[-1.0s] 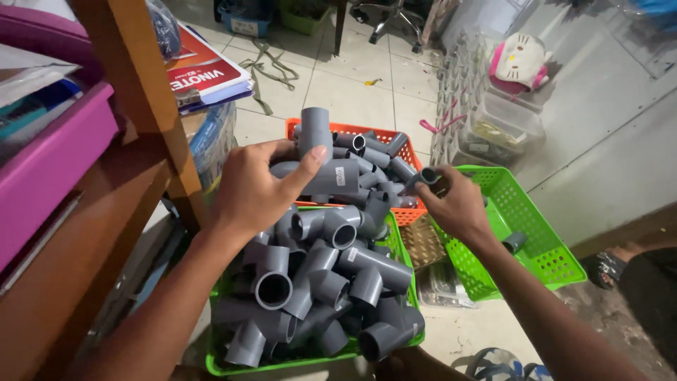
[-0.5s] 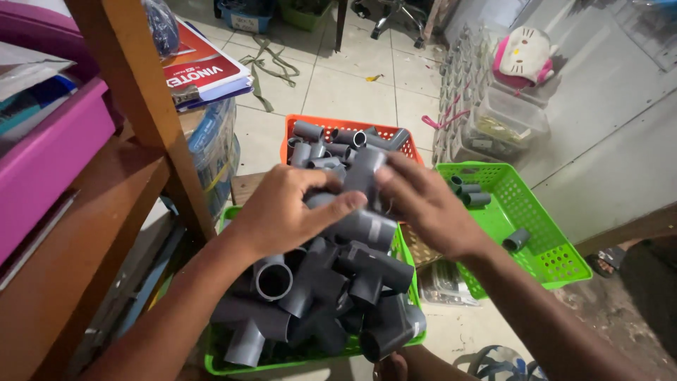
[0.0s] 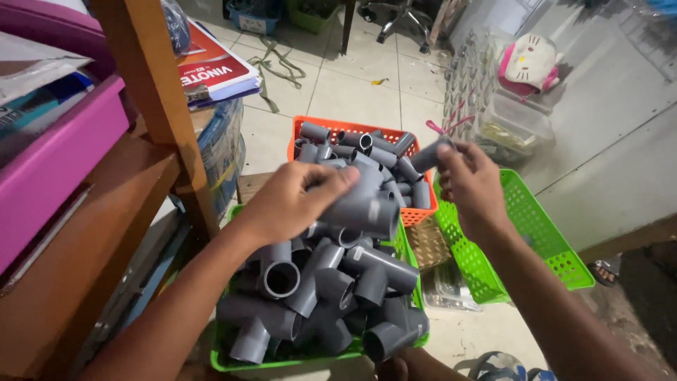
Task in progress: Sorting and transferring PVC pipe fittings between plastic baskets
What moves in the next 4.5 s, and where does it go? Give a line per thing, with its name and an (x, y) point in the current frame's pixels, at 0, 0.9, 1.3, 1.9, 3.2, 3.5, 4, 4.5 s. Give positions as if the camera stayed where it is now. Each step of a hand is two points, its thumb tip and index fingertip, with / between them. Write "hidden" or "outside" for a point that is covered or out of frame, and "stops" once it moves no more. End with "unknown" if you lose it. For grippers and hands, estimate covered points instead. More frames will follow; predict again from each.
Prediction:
large gray PVC tee fitting: (360, 205) (443, 151) (430, 173) (387, 217) (328, 259) stops
small gray PVC coupling: (428, 156) (331, 149) hidden hidden hidden hidden hidden hidden
left hand: (350, 177)/(343, 210) (339, 148)/(341, 135) (354, 147)/(364, 129) (295, 164)/(301, 155) (298, 204)/(300, 201) (298, 200)/(300, 198) (302, 185)/(305, 188) (300, 188)/(303, 192)
right hand: (441, 150)/(441, 155) (470, 152)/(466, 159) (454, 171)/(456, 172) (415, 253)/(417, 202) (365, 287)/(358, 255) (461, 186)/(460, 166) (469, 213)/(468, 184) (458, 208)/(468, 187)

